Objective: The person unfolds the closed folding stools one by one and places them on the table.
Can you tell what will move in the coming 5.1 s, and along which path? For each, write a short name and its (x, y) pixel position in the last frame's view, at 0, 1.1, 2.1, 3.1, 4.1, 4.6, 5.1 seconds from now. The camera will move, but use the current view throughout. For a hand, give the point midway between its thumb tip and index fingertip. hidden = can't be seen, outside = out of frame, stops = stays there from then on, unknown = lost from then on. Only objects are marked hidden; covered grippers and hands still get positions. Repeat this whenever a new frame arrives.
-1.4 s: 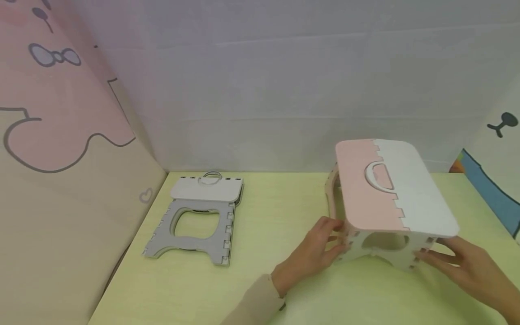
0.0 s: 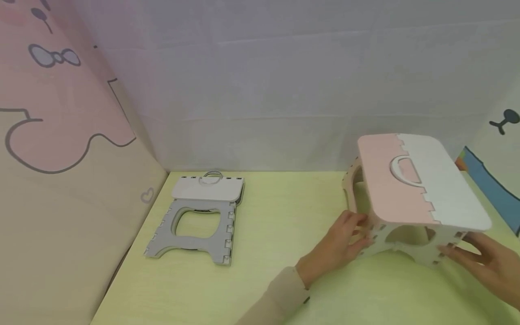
pink and white folding stool: (412, 194) (427, 191) (435, 188) stops
left hand: (369, 230) (383, 228) (391, 225) (396, 225) (391, 224) (381, 226) (370, 229)
right hand: (440, 234) (459, 234) (466, 229) (471, 228) (472, 230) (476, 249) (466, 255)

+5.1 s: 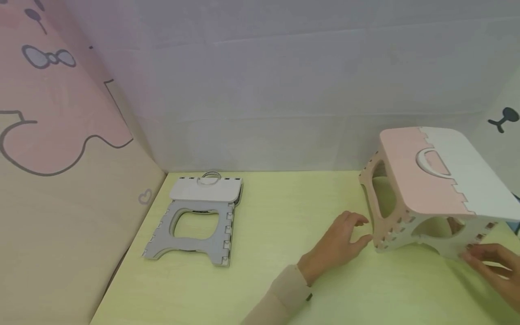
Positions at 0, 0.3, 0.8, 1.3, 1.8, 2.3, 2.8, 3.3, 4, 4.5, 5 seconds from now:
left hand: (369, 229) (363, 231) (356, 234) (347, 235) (335, 233) (324, 233) (317, 233) (309, 235) (296, 237) (285, 236) (273, 234)
right hand: (465, 254) (455, 257) (439, 256) (425, 256) (411, 257) (397, 256) (385, 256) (371, 252) (356, 245) (349, 239) (336, 235)

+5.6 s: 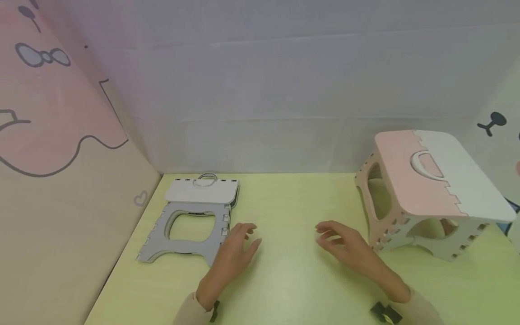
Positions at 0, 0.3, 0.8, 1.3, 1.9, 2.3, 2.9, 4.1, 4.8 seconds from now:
left hand: (257, 235) (252, 235) (241, 233) (225, 232) (212, 230) (203, 228) (189, 227) (169, 227) (158, 232)
right hand: (316, 235) (308, 237) (296, 240) (281, 242) (267, 245) (262, 247) (252, 248) (240, 253) (235, 256)

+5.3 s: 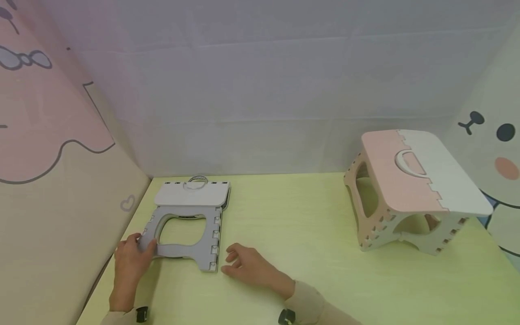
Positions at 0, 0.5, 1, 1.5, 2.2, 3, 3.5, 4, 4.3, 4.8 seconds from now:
right hand: (223, 262) (218, 264) stops

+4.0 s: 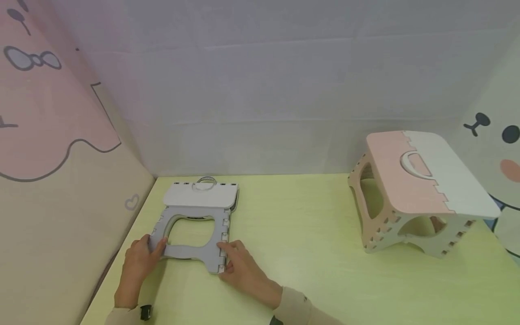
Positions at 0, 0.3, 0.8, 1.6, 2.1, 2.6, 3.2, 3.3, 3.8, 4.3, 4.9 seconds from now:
gray and white folding stool: (193, 212) (196, 212) (199, 213) (210, 212) (218, 213) (224, 214) (233, 214) (235, 214) (242, 216) (247, 217) (251, 218)
left hand: (154, 238) (156, 238) (160, 236) (171, 233) (178, 231) (183, 229) (192, 226) (194, 226) (200, 225) (204, 223) (209, 222)
right hand: (218, 260) (218, 262) (221, 263) (228, 263) (231, 268) (233, 270) (238, 275) (239, 276) (241, 280) (243, 283) (246, 283)

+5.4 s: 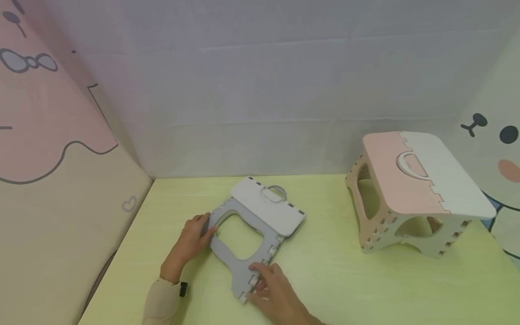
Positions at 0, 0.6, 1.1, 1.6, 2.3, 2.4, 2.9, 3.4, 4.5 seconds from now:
left hand: (211, 222) (214, 220) (219, 218) (221, 217) (220, 219) (220, 221) (227, 229) (231, 235) (241, 252)
right hand: (246, 284) (252, 279) (255, 279) (257, 277) (265, 263) (266, 261) (272, 248) (279, 236) (295, 209)

